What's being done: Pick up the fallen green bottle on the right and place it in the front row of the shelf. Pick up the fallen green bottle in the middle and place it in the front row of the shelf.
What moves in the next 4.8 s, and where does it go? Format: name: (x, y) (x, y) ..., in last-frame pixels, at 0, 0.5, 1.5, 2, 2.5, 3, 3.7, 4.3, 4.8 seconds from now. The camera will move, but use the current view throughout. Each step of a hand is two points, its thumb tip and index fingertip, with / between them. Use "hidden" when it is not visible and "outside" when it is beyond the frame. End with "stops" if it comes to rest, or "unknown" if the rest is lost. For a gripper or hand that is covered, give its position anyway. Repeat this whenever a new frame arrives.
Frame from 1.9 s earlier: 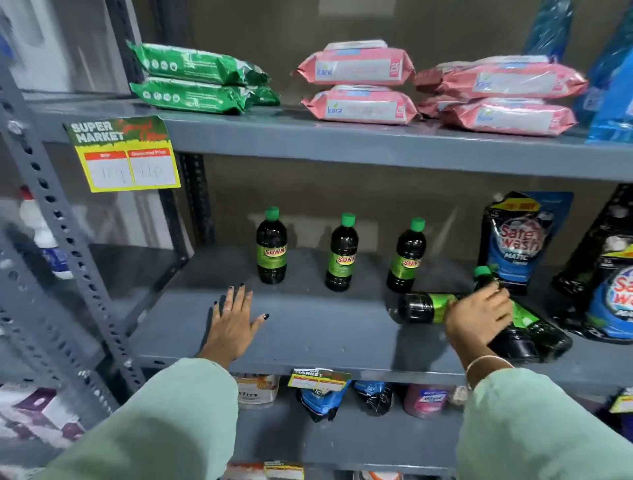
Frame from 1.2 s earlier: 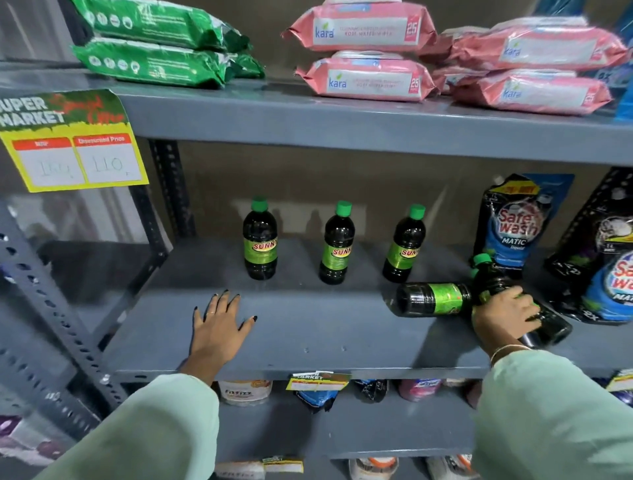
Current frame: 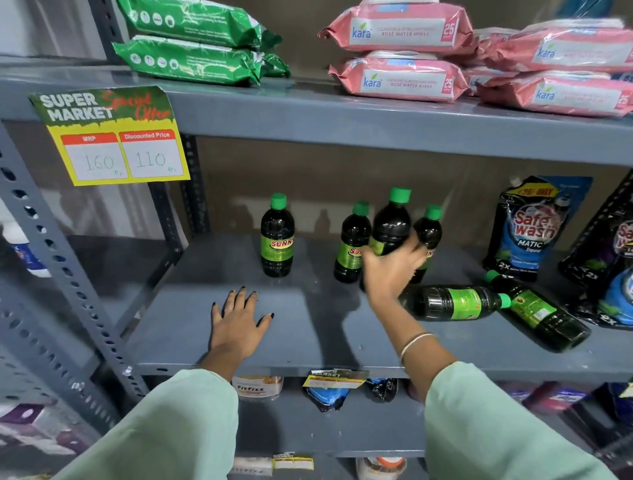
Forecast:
dark Sunny bottle with green cap: (389, 238) (303, 261) (296, 269) (291, 270) (287, 270) (281, 270) stops
left hand: (269, 310)/(254, 287) (267, 311)/(252, 286) (268, 311)/(253, 287) (257, 309)/(239, 286) (256, 310)/(239, 286) (256, 310)/(239, 288) (254, 308)/(240, 291) (353, 320)/(340, 295) (348, 323)/(331, 295)
right hand: (362, 251)/(402, 236) (284, 277)/(315, 252) (283, 297)/(304, 271) (274, 297)/(300, 281) (270, 299)/(294, 277) (265, 297)/(293, 276) (300, 277)/(330, 269) (474, 283)/(503, 306) (447, 271)/(465, 289)

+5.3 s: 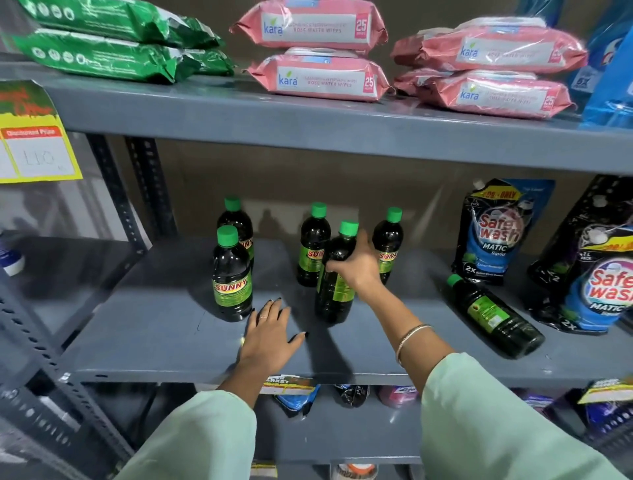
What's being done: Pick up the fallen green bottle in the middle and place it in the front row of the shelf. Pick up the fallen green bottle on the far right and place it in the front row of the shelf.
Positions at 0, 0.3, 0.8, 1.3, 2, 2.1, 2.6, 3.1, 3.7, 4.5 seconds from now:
dark Sunny bottle with green cap: (337, 274) (332, 273) (329, 275) (327, 276) (317, 277) stops
dark Sunny bottle with green cap: (494, 317) (494, 317) (494, 317) (494, 317) (494, 317) (494, 317) (494, 317) (491, 314) (480, 311) (390, 274)
right hand: (325, 268)/(348, 243) (322, 275)/(341, 251) (324, 297)/(340, 271) (313, 304)/(337, 285) (301, 306)/(325, 283) (300, 306)/(324, 283) (319, 287)/(350, 270) (470, 304)/(488, 292) (465, 309)/(480, 294) (374, 279)/(395, 269)

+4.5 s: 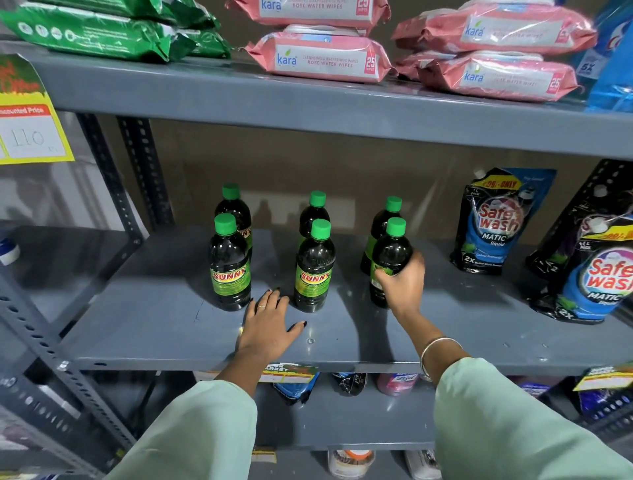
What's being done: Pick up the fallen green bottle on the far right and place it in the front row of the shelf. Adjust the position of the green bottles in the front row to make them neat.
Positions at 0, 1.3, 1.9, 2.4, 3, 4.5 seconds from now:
dark Sunny bottle with green cap: (390, 263) (393, 267) (395, 267) (395, 268) (400, 268) (403, 269)
left hand: (302, 317)/(286, 291) (302, 316)/(286, 291) (302, 317)/(285, 292) (301, 316)/(285, 291) (316, 292)/(305, 267) (233, 294)/(218, 276)
right hand: (373, 268)/(395, 258) (376, 294)/(403, 280) (370, 293)/(405, 283) (369, 295)/(401, 282) (388, 295)/(403, 274) (300, 295)/(322, 271)

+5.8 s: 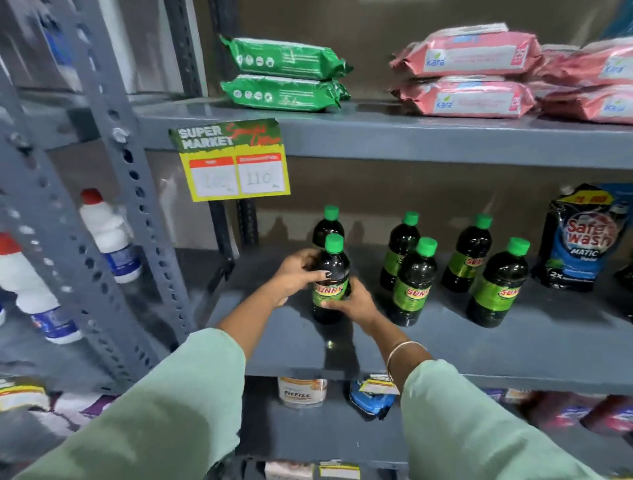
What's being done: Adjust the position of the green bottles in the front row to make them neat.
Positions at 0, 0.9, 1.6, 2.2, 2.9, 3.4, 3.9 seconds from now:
dark Sunny bottle with green cap: (330, 280) (331, 302) stops
dark Sunny bottle with green cap: (413, 283) (413, 283) (415, 282) (431, 310) (427, 306) stops
dark Sunny bottle with green cap: (498, 284) (498, 284) (498, 284) (498, 284) (500, 284) (494, 289) (508, 308)
left hand: (326, 277)/(325, 257) (331, 286)/(315, 254) (427, 274)/(411, 250) (443, 307)/(428, 284) (531, 276)/(502, 251) (522, 283)/(500, 264) (538, 303)/(514, 281)
right hand: (320, 308)/(338, 284) (336, 328)/(364, 297) (406, 306)/(421, 283) (426, 340)/(429, 313) (517, 310)/(530, 291) (508, 310)/(506, 290) (523, 334)/(521, 310)

